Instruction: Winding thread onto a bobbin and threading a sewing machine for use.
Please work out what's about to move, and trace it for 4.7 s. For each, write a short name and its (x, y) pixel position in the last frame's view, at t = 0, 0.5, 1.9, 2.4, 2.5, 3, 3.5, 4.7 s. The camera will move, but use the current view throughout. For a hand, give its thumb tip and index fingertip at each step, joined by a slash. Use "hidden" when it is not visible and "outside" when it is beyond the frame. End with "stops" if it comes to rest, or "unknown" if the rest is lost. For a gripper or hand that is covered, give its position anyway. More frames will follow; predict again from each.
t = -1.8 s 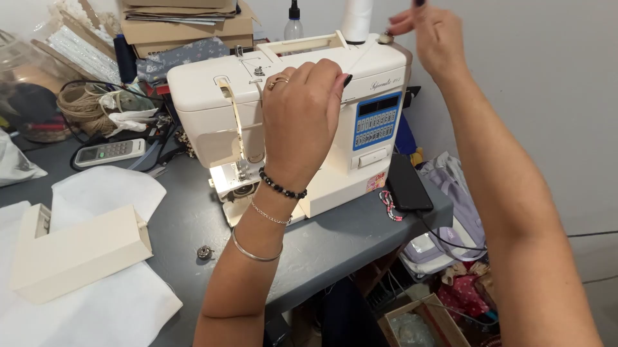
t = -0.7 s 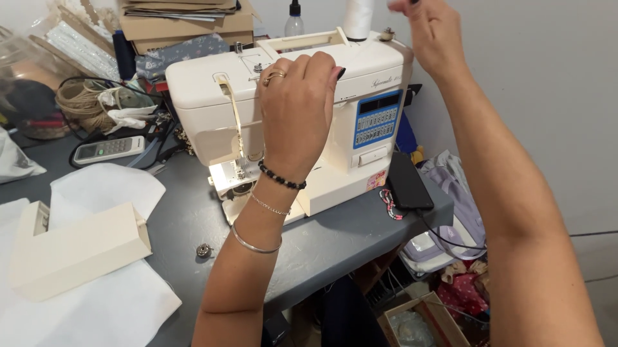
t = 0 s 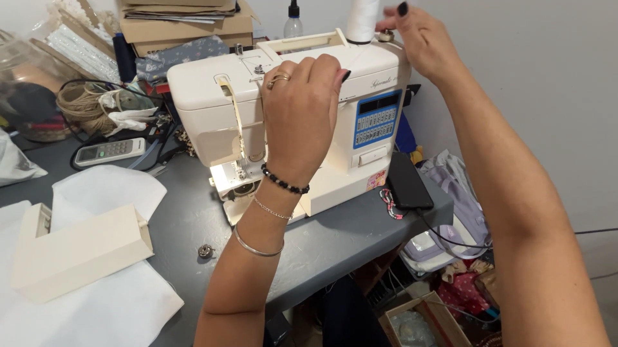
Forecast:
left hand: (339, 70)/(329, 82) (335, 69)/(324, 82) (326, 79)/(317, 93) (321, 82)/(315, 98) (323, 84)/(317, 99) (324, 85)/(315, 101) (324, 90)/(317, 104) (328, 93)/(318, 107)
right hand: (401, 10)/(376, 28) (433, 4)/(403, 23) (421, 3)/(395, 11) outside/(413, 46) (420, 3)/(391, 10) outside/(411, 41) (417, 19)/(394, 33) (409, 5)/(379, 32)

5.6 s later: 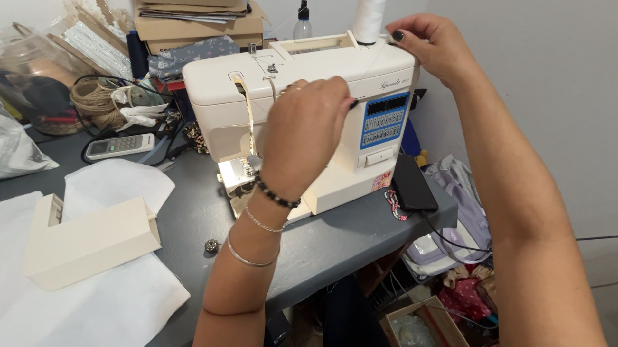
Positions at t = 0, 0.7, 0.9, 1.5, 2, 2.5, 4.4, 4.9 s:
right hand: (397, 34)/(386, 32) (397, 36)/(385, 36) (397, 35)/(385, 36) (399, 36)/(386, 36) (399, 35)/(387, 37) (391, 35)/(401, 38) unknown

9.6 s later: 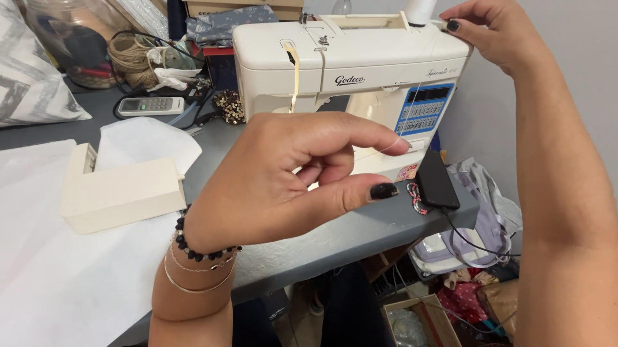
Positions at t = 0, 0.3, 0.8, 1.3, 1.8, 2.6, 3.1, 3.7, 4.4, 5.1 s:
white thread strand: (415, 94) (410, 93) (404, 89) (399, 87) (393, 87) (396, 83) (399, 79) (393, 76) (402, 66) (404, 65)
left hand: (383, 184)/(398, 150) (382, 174)/(394, 141) (376, 161)/(388, 132) (371, 152)/(380, 135) (373, 144)/(358, 156) (373, 137)/(361, 144) (377, 129)/(360, 138) (370, 123)/(360, 127) (378, 117)/(370, 113) (380, 110)/(372, 106)
right hand: (453, 26)/(441, 22) (455, 25)/(446, 25) (447, 24)/(442, 20) (455, 16)/(445, 21) (458, 21)/(443, 23) (479, 22)/(449, 32) (475, 29)/(463, 16) (454, 27)/(447, 21) (476, 1)/(453, 16) outside/(466, 25)

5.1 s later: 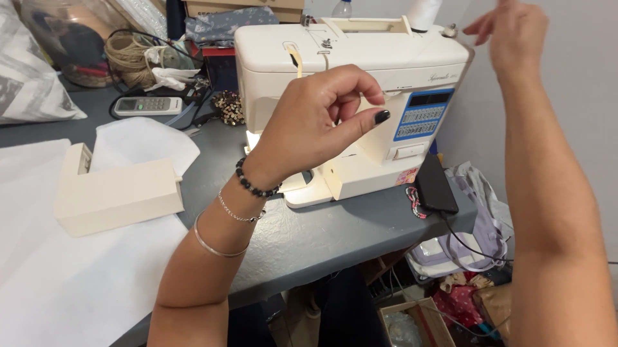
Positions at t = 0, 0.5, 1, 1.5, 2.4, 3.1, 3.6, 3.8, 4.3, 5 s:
white thread strand: (408, 67) (410, 68) (412, 62) (409, 65) (420, 57) (408, 58) stops
left hand: (383, 112)/(376, 108) (390, 121)/(381, 111) (398, 141)/(392, 129) (397, 139)/(382, 133) (373, 105)/(394, 88) (361, 88)/(354, 96) (358, 89)/(357, 96) (358, 92)/(358, 98) (361, 95)/(361, 101) (365, 87)/(362, 96)
right hand: outside/(465, 30) outside/(455, 26) (477, 2)/(447, 19) outside/(463, 21) outside/(463, 15) (492, 3)/(455, 16) outside/(462, 23) outside/(453, 23) outside/(453, 17) outside/(456, 24)

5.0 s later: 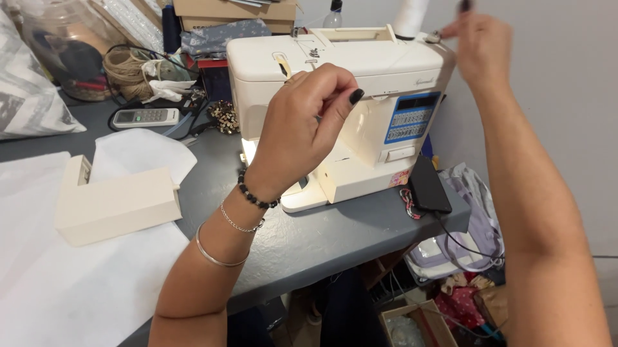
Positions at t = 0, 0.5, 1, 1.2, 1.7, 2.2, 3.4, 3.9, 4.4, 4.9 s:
left hand: (351, 93)/(349, 101) (352, 90)/(347, 99) (355, 92)/(350, 103) (349, 91)/(347, 100) (349, 89)/(346, 98) (339, 104)/(338, 112) (338, 111)/(332, 120) stops
right hand: (472, 7)/(441, 32) (464, 6)/(438, 25) (464, 9)/(438, 22) outside/(444, 33) (455, 7)/(434, 34) (469, 3)/(443, 37) (471, 2)/(446, 30) (459, 11)/(441, 37) (455, 11)/(436, 37) (462, 3)/(446, 27)

